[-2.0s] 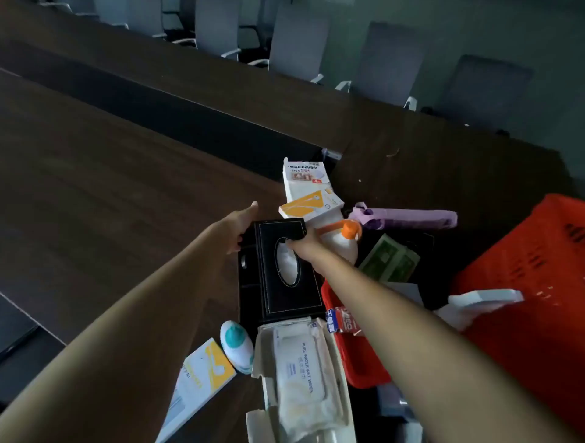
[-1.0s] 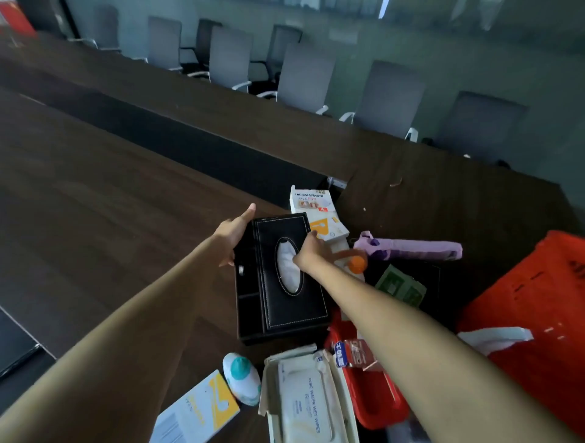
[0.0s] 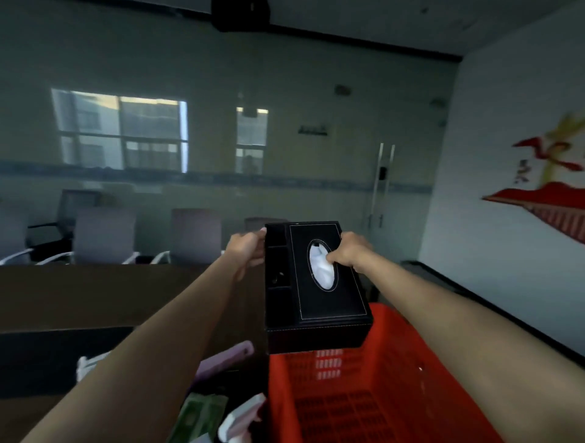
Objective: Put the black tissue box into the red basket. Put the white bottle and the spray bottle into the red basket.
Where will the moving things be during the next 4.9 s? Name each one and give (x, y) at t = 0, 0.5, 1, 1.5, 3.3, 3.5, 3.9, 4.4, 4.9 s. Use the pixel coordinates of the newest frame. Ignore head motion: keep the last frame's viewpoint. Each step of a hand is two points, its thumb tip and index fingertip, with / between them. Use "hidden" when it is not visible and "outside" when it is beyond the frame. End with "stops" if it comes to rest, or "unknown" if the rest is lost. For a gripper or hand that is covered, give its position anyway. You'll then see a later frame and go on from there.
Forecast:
black leather tissue box: (315, 283) (377, 376) (372, 403) (376, 416) (351, 382) stops
black leather tissue box: (230, 399) (230, 399) (230, 399) (230, 399) (230, 399) (230, 399) (231, 416) (227, 389) (227, 311)
left hand: (267, 231)/(273, 238) (332, 327)/(331, 338) (341, 360)/(334, 371) (347, 362)/(339, 371) unknown
right hand: (332, 259)/(336, 252) (381, 349)/(387, 338) (375, 381)/(380, 359) (377, 379)/(382, 379) (227, 380)/(235, 373) (229, 386)/(245, 376) (226, 403)/(255, 378) (232, 375)/(254, 355) (243, 292)/(263, 275)

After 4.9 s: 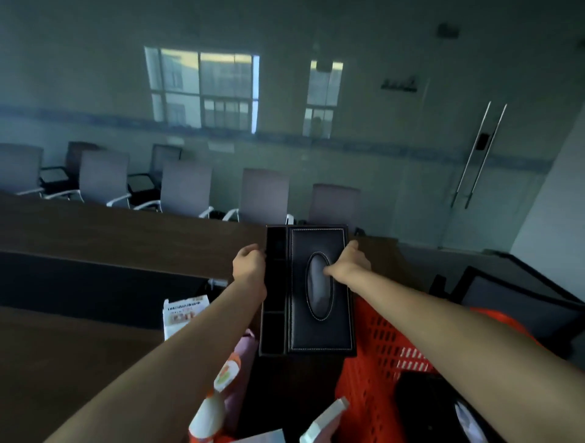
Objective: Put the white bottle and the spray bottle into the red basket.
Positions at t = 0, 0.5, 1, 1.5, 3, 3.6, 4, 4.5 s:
black leather tissue box: (308, 290) (417, 273) (516, 380) (498, 406) (465, 397) stops
white bottle with orange cap: (208, 418) (208, 418) (208, 418) (208, 418) (208, 418) (205, 413) (216, 363) (371, 252)
left hand: (260, 256)/(263, 242) (352, 214)/(357, 207) (448, 301)/(446, 297) (439, 345)/(439, 348) (165, 366)/(172, 367) (156, 424)/(162, 426) (169, 361)/(178, 348) (351, 241)/(355, 233)
right hand: (325, 269)/(348, 251) (428, 247)/(444, 237) (525, 353)/(542, 343) (500, 389)/(508, 377) (225, 361)/(231, 357) (205, 385)/(209, 377) (224, 312)/(225, 313) (391, 184)/(385, 182)

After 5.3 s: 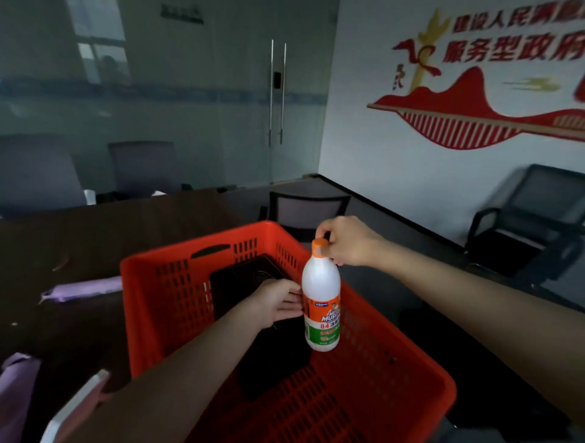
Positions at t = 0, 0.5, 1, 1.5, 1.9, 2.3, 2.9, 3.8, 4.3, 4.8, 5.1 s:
white bottle with orange cap: (322, 300) (319, 355) stops
white spray bottle: (78, 411) (78, 411) (78, 411) (78, 411) (78, 411) outside (52, 420) (238, 291) (292, 372) (288, 383) (284, 384)
left hand: (303, 291)/(305, 296) (304, 357)/(309, 356) (305, 354)/(310, 356) (180, 248)/(190, 254) outside/(15, 371) outside (14, 408)/(26, 373) (236, 266)/(238, 241) (291, 354)/(277, 355) (265, 388)/(253, 379) (221, 335)/(216, 335)
right hand: (317, 249)/(315, 244) (325, 318)/(327, 314) (326, 323)/(325, 319) (222, 283)/(227, 291) (58, 381)/(55, 362) (43, 416)/(56, 413) outside/(33, 345) (216, 201)/(220, 199) (292, 320)/(294, 319) (291, 339)/(291, 332) (238, 298)/(242, 296)

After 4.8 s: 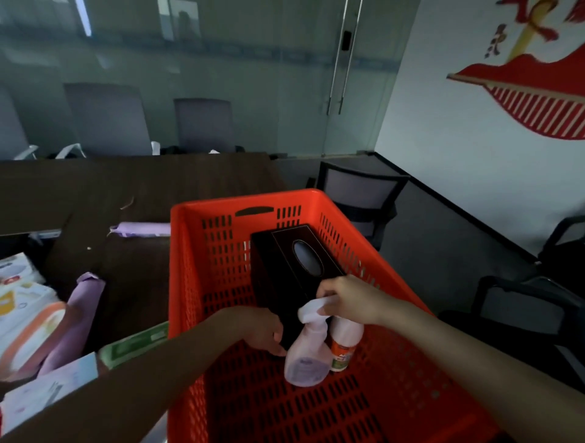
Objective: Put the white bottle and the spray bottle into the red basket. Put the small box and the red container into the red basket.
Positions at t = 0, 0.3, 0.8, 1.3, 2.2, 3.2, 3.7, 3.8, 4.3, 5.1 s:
small pastel box: (50, 393) (50, 393) (50, 393) (53, 408) (279, 282) hidden hidden (349, 381) stops
small red and blue packet: outside outside outside (52, 392) (231, 231) hidden hidden (348, 370) (348, 370) hidden
red plastic container: outside outside outside outside outside outside outside outside outside (73, 436)
left hand: (285, 351)/(276, 340) (249, 292)/(244, 290) (26, 370)/(21, 347) (22, 409)/(33, 402) (268, 266)/(279, 248) (310, 338)/(301, 339) (299, 338)/(289, 330) (299, 338)/(289, 330) (279, 290)/(274, 295) (1, 419)/outside
right hand: (319, 310)/(320, 303) (271, 259)/(275, 258) (69, 350)/(94, 323) (82, 383)/(81, 388) (281, 238)/(287, 238) unknown

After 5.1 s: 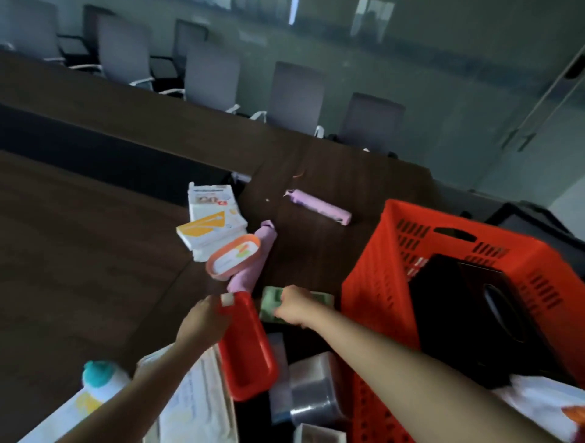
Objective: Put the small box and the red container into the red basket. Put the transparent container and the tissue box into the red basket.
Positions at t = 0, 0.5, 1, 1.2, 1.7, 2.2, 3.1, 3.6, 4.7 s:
red plastic container: (245, 345) (247, 321) (398, 177) (482, 204) (408, 291) (383, 296) hidden hidden (485, 313)
transparent plastic container: (315, 388) (315, 388) (315, 388) (315, 388) (315, 388) (315, 388) (315, 388) (320, 387) (438, 219)
left hand: (232, 309)/(223, 304) (225, 289)/(226, 286) (369, 127)/(363, 126) (441, 153)/(431, 149) (416, 222)/(413, 220) (397, 217)/(397, 218) (300, 340)/(296, 320) (306, 421)/(316, 339) (449, 267)/(453, 170)
right hand: (274, 308)/(279, 308) (263, 304)/(261, 303) (395, 179)/(390, 175) (477, 204)/(464, 198) (419, 290)/(406, 283) (392, 291)/(386, 292) (343, 324)/(338, 312) (353, 308)/(350, 300) (478, 195)/(457, 208)

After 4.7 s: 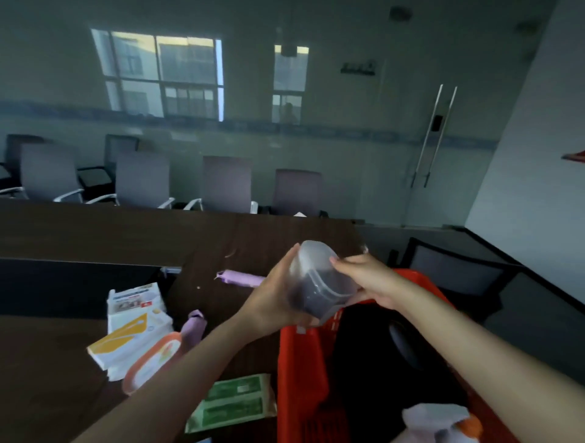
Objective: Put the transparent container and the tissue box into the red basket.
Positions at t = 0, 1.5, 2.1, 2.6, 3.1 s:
transparent plastic container: (320, 279) (414, 308) stops
left hand: (316, 326)/(302, 243) (256, 297)/(263, 296) outside outside outside
right hand: (328, 257)/(323, 269) (268, 304)/(261, 298) outside outside outside

